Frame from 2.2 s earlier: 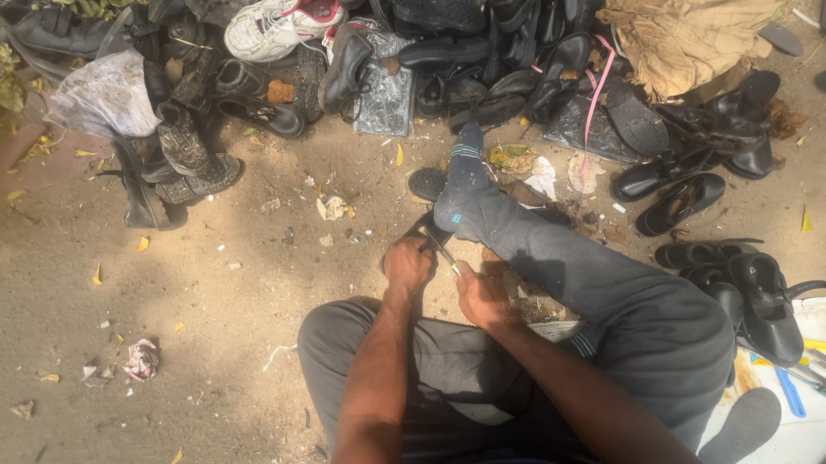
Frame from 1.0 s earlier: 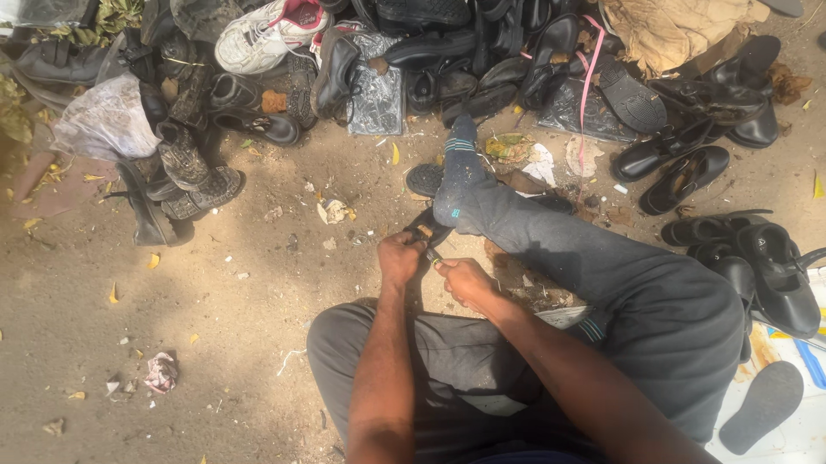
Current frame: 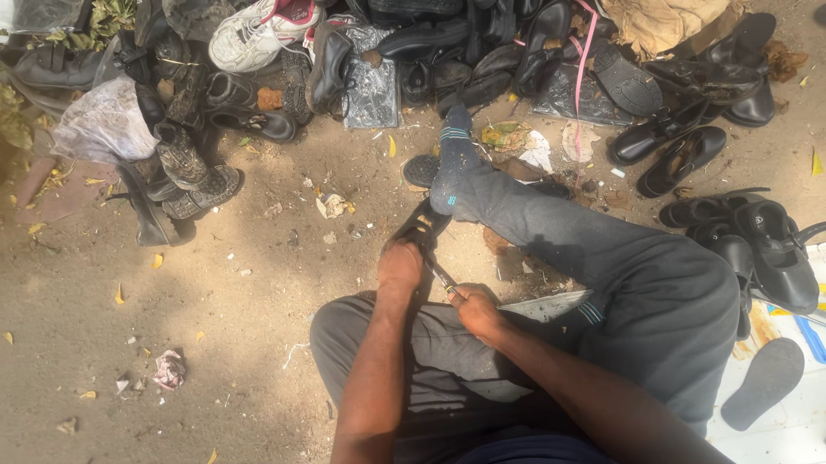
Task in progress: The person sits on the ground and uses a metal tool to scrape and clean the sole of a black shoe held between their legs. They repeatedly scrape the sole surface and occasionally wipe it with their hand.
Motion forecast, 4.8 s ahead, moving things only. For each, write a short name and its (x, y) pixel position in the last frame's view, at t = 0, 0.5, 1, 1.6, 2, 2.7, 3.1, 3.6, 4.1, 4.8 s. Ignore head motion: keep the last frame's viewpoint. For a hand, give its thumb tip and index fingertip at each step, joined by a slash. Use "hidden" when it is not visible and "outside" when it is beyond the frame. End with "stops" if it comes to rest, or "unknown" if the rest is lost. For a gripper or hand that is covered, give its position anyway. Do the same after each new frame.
metal knife with yellow band: (445, 281) (465, 275) (464, 282) (469, 274) (474, 277) (476, 282) (490, 283) (493, 272) (466, 255) (453, 271)
black leather shoe (upper): (418, 235) (441, 244) (446, 245) (456, 244) (462, 244) (470, 245) (457, 243) (418, 258) (414, 255) (413, 252)
left hand: (410, 239)/(408, 241) (447, 252)/(442, 250) (451, 249)/(456, 247) (461, 247)/(464, 250) (456, 244)/(457, 242) (456, 272)/(473, 253) (468, 270)/(466, 268) (449, 239)/(445, 238) (441, 235)/(441, 231) (425, 235)/(422, 228)
right hand: (448, 294)/(447, 295) (466, 280)/(468, 284) (467, 297)/(471, 296) (471, 286)/(476, 286) (473, 283)/(478, 277) (473, 287)/(467, 287) (493, 298)/(495, 299) (496, 287)/(501, 285) (470, 270)/(474, 272) (458, 282)/(463, 279)

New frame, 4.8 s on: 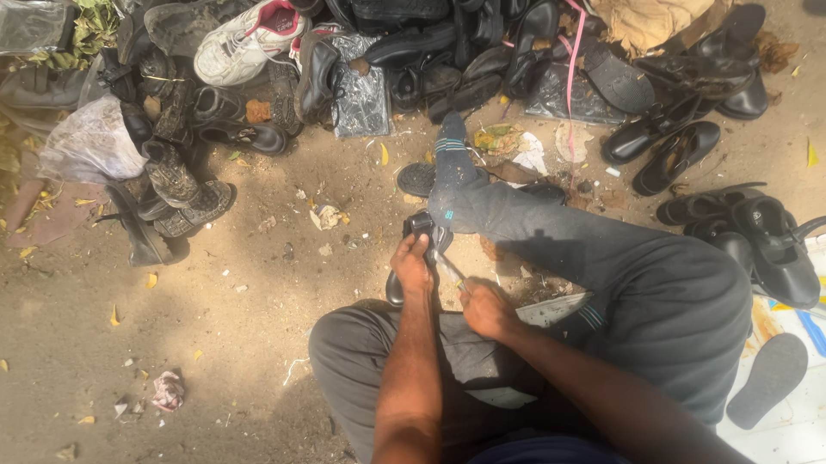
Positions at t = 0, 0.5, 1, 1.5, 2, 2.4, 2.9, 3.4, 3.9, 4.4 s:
metal knife with yellow band: (456, 273) (455, 256) (453, 260) (454, 281) (450, 309) (457, 303) (479, 275) (474, 299) (472, 297) (446, 253)
black leather shoe (upper): (414, 255) (417, 252) (423, 252) (423, 255) (422, 246) (427, 243) (441, 237) (446, 238) (430, 245) (413, 244)
left hand: (425, 238)/(422, 231) (427, 227)/(427, 223) (429, 242)/(429, 241) (421, 242)/(423, 240) (415, 233)/(418, 231) (439, 274)/(430, 259) (463, 254)/(458, 250) (454, 251)/(455, 242) (442, 250)/(444, 250) (436, 264)/(424, 263)
right hand: (461, 285)/(466, 281) (460, 267)/(464, 267) (459, 270)/(463, 276) (465, 300)/(469, 290) (463, 324)/(470, 337) (466, 317)/(469, 323) (479, 281)/(485, 286) (471, 306)/(474, 310) (472, 314)/(477, 314) (457, 267)/(453, 250)

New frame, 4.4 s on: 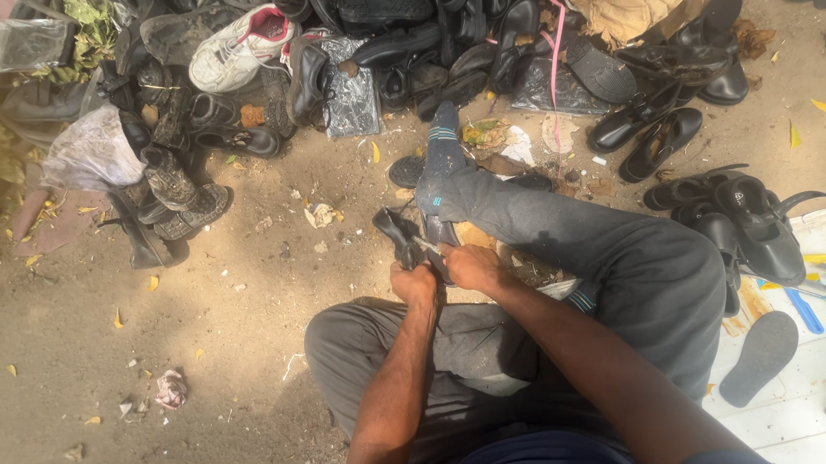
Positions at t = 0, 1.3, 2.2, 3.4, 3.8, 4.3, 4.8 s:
metal knife with yellow band: (435, 249) (435, 277) (453, 284) (489, 227) (512, 217) (593, 110) (569, 95)
black leather shoe (upper): (403, 241) (405, 261) (388, 247) (523, 295) stops
black shoe sole: (440, 245) (438, 248) (439, 262) (435, 257) (342, 260) hidden hidden
black leather shoe: (634, 115) (634, 115) (634, 115) (634, 115) (634, 115) (609, 112) (568, 122)
left hand: (426, 260)/(415, 260) (424, 279)/(411, 280) (406, 268)/(390, 263) (428, 266)/(429, 269) (311, 271)/(316, 267) (379, 251)/(363, 241) (383, 247)/(373, 239)
right hand: (446, 262)/(442, 246) (456, 288)/(443, 276) (473, 295)/(464, 279) (488, 255)/(489, 246) (512, 242)/(513, 235) (595, 130)/(613, 117) (573, 144)/(579, 141)

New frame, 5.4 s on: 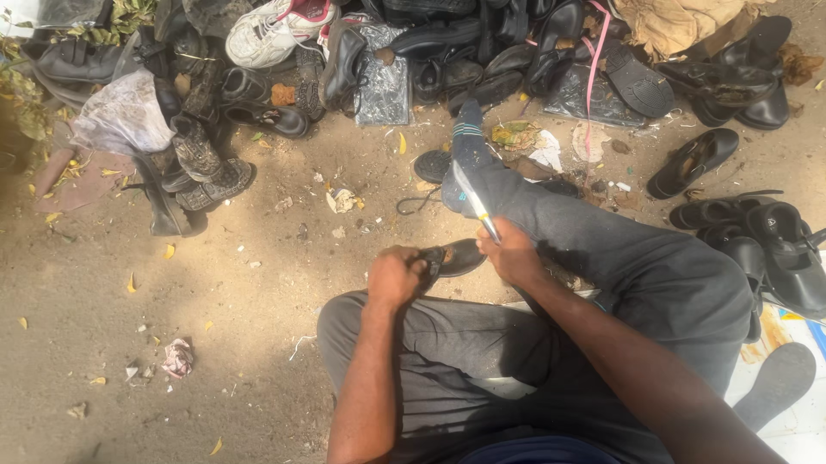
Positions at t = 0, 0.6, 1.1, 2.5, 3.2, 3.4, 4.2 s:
metal knife with yellow band: (478, 206) (477, 256) (460, 244) (458, 263) (447, 278) (443, 265) (459, 265)
black leather shoe: (443, 260) (437, 237) (445, 234) (445, 235) (445, 235) (446, 234) (464, 244)
left hand: (420, 262)/(415, 255) (441, 248)/(432, 243) (443, 246)/(442, 238) (442, 239)/(435, 233) (439, 233)/(434, 227) (440, 235)/(436, 231) (453, 251)/(450, 247)
right hand: (479, 238)/(483, 234) (485, 274)/(498, 271) (472, 265)/(479, 268) (462, 277)/(464, 291) (446, 282)/(446, 285) (444, 274)/(443, 287) (461, 271)/(456, 282)

